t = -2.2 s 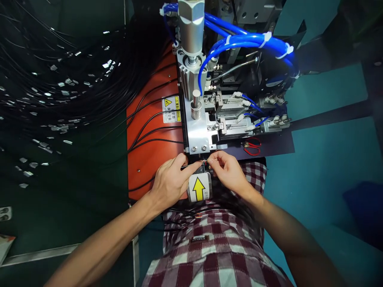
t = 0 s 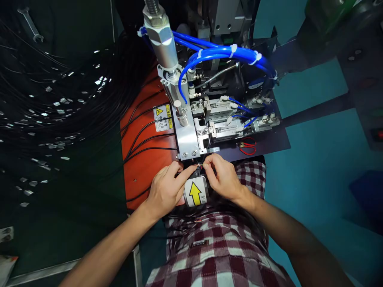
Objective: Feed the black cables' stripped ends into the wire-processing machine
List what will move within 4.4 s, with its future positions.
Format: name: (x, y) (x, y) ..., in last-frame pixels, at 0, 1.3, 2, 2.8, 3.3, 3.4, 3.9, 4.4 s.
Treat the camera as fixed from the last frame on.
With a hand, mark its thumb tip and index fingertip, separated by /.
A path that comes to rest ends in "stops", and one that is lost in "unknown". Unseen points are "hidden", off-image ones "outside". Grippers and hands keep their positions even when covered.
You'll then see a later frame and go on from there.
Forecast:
black cable with stripped end: (139, 195) (136, 222) (133, 220) (132, 223) (135, 222) (135, 222) (137, 221) (134, 218)
left hand: (186, 176)/(195, 166) (197, 201)/(194, 201) (193, 205)/(194, 204) (194, 203)/(195, 201) (198, 206)/(197, 205) (197, 206)/(198, 204) (196, 203)/(198, 203) (190, 198)/(190, 194)
right hand: (206, 164)/(205, 166) (199, 203)/(201, 203) (190, 206)/(193, 209) (201, 196)/(201, 196) (203, 197)/(204, 203) (203, 195)/(205, 201) (203, 196)/(204, 200) (199, 194)/(197, 199)

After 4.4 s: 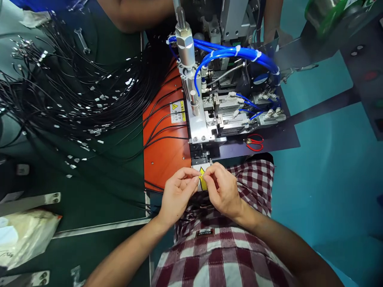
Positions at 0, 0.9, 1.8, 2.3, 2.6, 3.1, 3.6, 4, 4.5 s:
left hand: (200, 177)/(199, 175) (201, 179)/(200, 182) (205, 193)/(202, 192) (207, 192)/(203, 192) (205, 189)/(202, 192) (205, 189)/(200, 191) (204, 182)/(200, 185) stops
right hand: (207, 175)/(205, 180) (204, 177)/(206, 179) (207, 186)/(209, 190) (212, 186)/(211, 190) (210, 185)/(210, 190) (208, 186)/(208, 190) (208, 182)/(209, 186) (207, 180)/(210, 183) (205, 180)/(205, 182)

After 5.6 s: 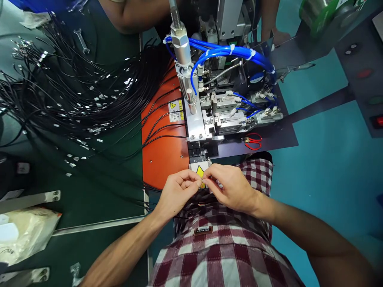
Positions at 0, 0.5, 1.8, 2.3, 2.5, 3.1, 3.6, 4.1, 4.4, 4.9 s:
black cable with stripped end: (152, 188) (154, 188) (154, 173) stops
left hand: (203, 181)/(200, 184) (203, 176)/(202, 179) (195, 158)/(205, 152) stops
right hand: (205, 179)/(204, 181) (206, 171)/(208, 178) (208, 150)/(209, 155) (207, 150)/(209, 155) (207, 149)/(209, 154) (208, 149)/(209, 154) (209, 149)/(208, 150) (212, 149)/(210, 152) (212, 150)/(211, 153) (206, 148)/(206, 152)

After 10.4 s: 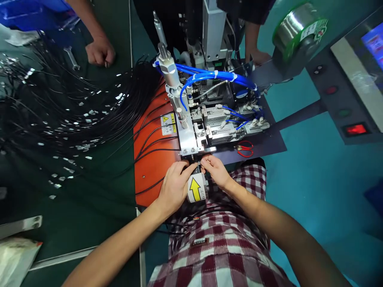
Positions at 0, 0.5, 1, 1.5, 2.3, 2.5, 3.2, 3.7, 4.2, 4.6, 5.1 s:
black cable with stripped end: (148, 188) (148, 173) (155, 154) stops
black cable with stripped end: hidden hidden hidden (167, 212) (143, 208) (145, 199) (145, 200) (145, 197) (146, 198) (147, 200) (151, 200)
left hand: (188, 176)/(196, 165) (172, 183)/(177, 165) (168, 167)/(172, 152) (160, 217)/(169, 215) (198, 194)/(201, 201) (202, 189)/(199, 194) (201, 184)/(198, 185) (196, 176)/(194, 182) (200, 181)/(199, 181) (202, 184)/(201, 183) (201, 189)/(206, 188)
right hand: (201, 159)/(203, 164) (200, 160)/(202, 164) (231, 164)/(228, 166) (227, 175)/(227, 179) (205, 184)/(205, 176) (213, 179)/(211, 179) (201, 184)/(202, 187) (197, 183)/(199, 188) (208, 181)/(206, 179) (206, 184)/(204, 182) (207, 185)/(209, 188)

